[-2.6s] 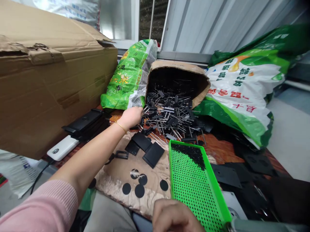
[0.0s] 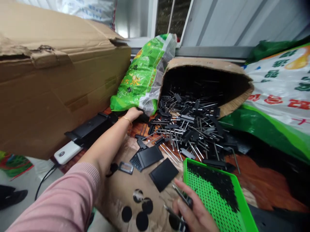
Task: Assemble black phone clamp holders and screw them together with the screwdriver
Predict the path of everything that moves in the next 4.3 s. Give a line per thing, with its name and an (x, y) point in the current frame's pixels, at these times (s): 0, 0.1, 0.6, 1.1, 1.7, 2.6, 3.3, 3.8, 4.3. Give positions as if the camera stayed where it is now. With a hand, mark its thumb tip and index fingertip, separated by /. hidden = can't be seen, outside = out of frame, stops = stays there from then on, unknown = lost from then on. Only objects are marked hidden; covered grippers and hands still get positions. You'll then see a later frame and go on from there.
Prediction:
black clamp jaw with two metal rods: (180, 206) (174, 206) (192, 206) (171, 224) (171, 224) (154, 218) outside outside outside
black grooved clamp base plate: (142, 118) (139, 118) (137, 198) (139, 190) (134, 200) (145, 230) (139, 206) outside (133, 229)
left hand: (143, 112)/(141, 111) (142, 113)/(139, 113) (127, 202)/(136, 208) (144, 200)/(136, 174) (137, 206)/(142, 191) (141, 203)/(160, 226) (136, 194)/(148, 197) (119, 221)/(144, 225) (136, 202)/(149, 229)
right hand: (174, 200)/(170, 182) (173, 200)/(171, 185) (184, 209)/(189, 202) outside (177, 221)/(171, 194) (165, 204)/(158, 188) (172, 216)/(165, 200) outside (167, 218)/(158, 204)

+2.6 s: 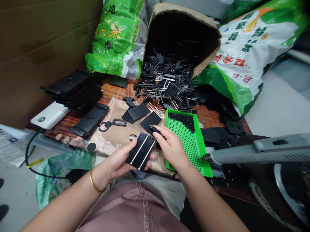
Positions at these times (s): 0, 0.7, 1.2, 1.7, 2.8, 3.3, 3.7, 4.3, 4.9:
black clamp jaw with two metal rods: (147, 143) (157, 147) (159, 170) (155, 148) (147, 148) (146, 150) (145, 152) (144, 153) (145, 148)
black grooved clamp base plate: (141, 151) (135, 140) (139, 151) (134, 152) (142, 155) (141, 158) (141, 159) (139, 160) (139, 157)
left hand: (137, 139)/(151, 147) (132, 134)/(141, 134) (126, 140)/(142, 144) (133, 138)/(145, 148) (141, 139)/(156, 150) (153, 145)/(156, 154) (152, 147)/(155, 153) (152, 149)/(153, 151) (141, 136)/(152, 153)
right hand: (154, 133)/(148, 127) (159, 137)/(154, 132) (154, 153)/(145, 151) (157, 136)/(149, 133) (154, 135)/(148, 130) (153, 138)/(146, 132) (151, 140)/(145, 136) (151, 140)/(145, 136) (152, 136)/(145, 133)

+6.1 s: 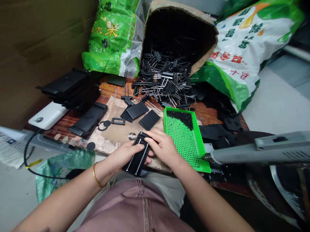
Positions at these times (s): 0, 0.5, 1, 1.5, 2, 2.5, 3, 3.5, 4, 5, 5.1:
black clamp jaw with two metal rods: (140, 150) (141, 152) (140, 153) (135, 138) (129, 156) (126, 153) (127, 154) (127, 152) (121, 146) (117, 151) (119, 151)
black grooved clamp base plate: (136, 157) (137, 162) (134, 162) (137, 148) (140, 152) (130, 144) (130, 144) (128, 142) (121, 136) (119, 140) (121, 140)
black clamp jaw with two metal rods: hidden hidden hidden hidden hidden hidden hidden (154, 92) (153, 115) (150, 137) (151, 138)
left hand: (148, 145)/(150, 148) (152, 151)/(152, 151) (151, 156)/(150, 154) (144, 138)/(144, 135) (125, 134)/(140, 141) (134, 131)/(144, 144) (134, 131)/(143, 142) (131, 131)/(140, 140) (116, 123)/(132, 130) (114, 126)/(131, 132) (116, 126)/(132, 132)
right hand: (146, 138)/(140, 133) (145, 139)/(139, 137) (143, 141)/(135, 139) (150, 137)/(149, 136) (148, 145)/(143, 144) (188, 103)/(185, 107) (158, 94)/(159, 88) (155, 94)/(156, 91) (155, 124)/(155, 114) (150, 131)/(149, 129) (153, 130)/(151, 127)

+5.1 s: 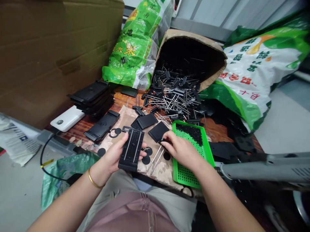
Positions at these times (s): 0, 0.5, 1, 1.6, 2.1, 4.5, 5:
black clamp jaw with two metal rods: (129, 159) (133, 162) (142, 174) (141, 183) (141, 181) hidden (143, 154)
black grooved clamp base plate: (132, 148) (135, 151) (145, 162) (144, 169) (144, 170) hidden (151, 155)
black clamp jaw with two metal rods: (161, 150) (169, 145) (151, 150) (149, 159) (147, 157) hidden (161, 157)
left hand: (128, 134)/(143, 142) (134, 137)/(148, 145) (145, 145)/(157, 154) (155, 152)/(160, 162) (158, 158)/(158, 163) unknown
right hand: (164, 142)/(161, 138) (173, 145)/(167, 137) (158, 139)/(151, 134) (155, 147)/(148, 142) (152, 148)/(146, 143) (220, 115)/(223, 115) (208, 130)/(207, 135)

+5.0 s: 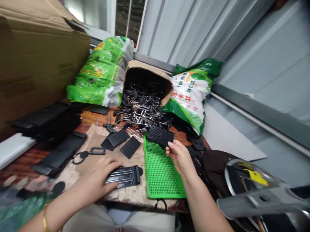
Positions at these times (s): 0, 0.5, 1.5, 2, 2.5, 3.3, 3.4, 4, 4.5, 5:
black clamp jaw with two metal rods: (112, 179) (108, 184) (108, 184) (103, 179) (111, 183) (111, 183) hidden hidden hidden hidden
black grooved clamp base plate: (121, 177) (119, 181) (119, 181) (113, 181) (114, 179) (114, 179) (110, 173) hidden hidden hidden
black clamp jaw with two metal rods: (132, 176) (130, 180) (130, 180) (125, 182) (127, 179) (127, 179) hidden hidden hidden hidden
black clamp cover plate with center hole: (161, 136) (135, 152) (154, 152) (148, 159) (123, 164) (115, 198) (115, 190) (117, 180) stops
left hand: (114, 179)/(123, 164) (123, 157)/(125, 150) (104, 173)/(106, 157) (103, 185)/(111, 163) (120, 169)/(122, 163) (102, 220)/(109, 180) (105, 204)/(110, 175) (107, 192)/(112, 168) (107, 193)/(112, 168) (110, 190)/(113, 167)
right hand: (167, 141)/(169, 145) (142, 159)/(146, 163) (149, 163)/(145, 145) (152, 162)/(138, 155) (133, 173)/(141, 150) (128, 207)/(125, 183) (126, 200)/(125, 177) (125, 189)/(124, 170) (125, 191)/(124, 170) (126, 192)/(124, 170)

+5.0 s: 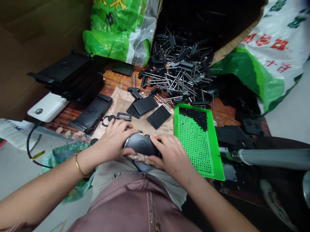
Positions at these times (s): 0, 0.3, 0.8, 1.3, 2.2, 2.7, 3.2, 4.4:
black grooved clamp base plate: hidden hidden (142, 158) (147, 150) hidden hidden (145, 150) hidden
black clamp cover plate with center hole: (142, 144) (144, 148) (142, 148) (147, 142) (138, 151) (138, 150) (144, 147) (141, 148)
left hand: (136, 151)/(139, 132) (136, 151)/(137, 138) (138, 148)/(137, 145) (139, 151)/(142, 147) (140, 151)/(144, 149) (140, 151)/(143, 148) (136, 149)/(138, 147) (140, 149)/(145, 146)
right hand: (151, 156)/(150, 137) (152, 145)/(149, 141) (149, 150)/(146, 147) (159, 151)/(161, 135) (137, 149)/(142, 152) (138, 151)/(141, 151) (156, 148)/(155, 146) (144, 149)/(145, 148)

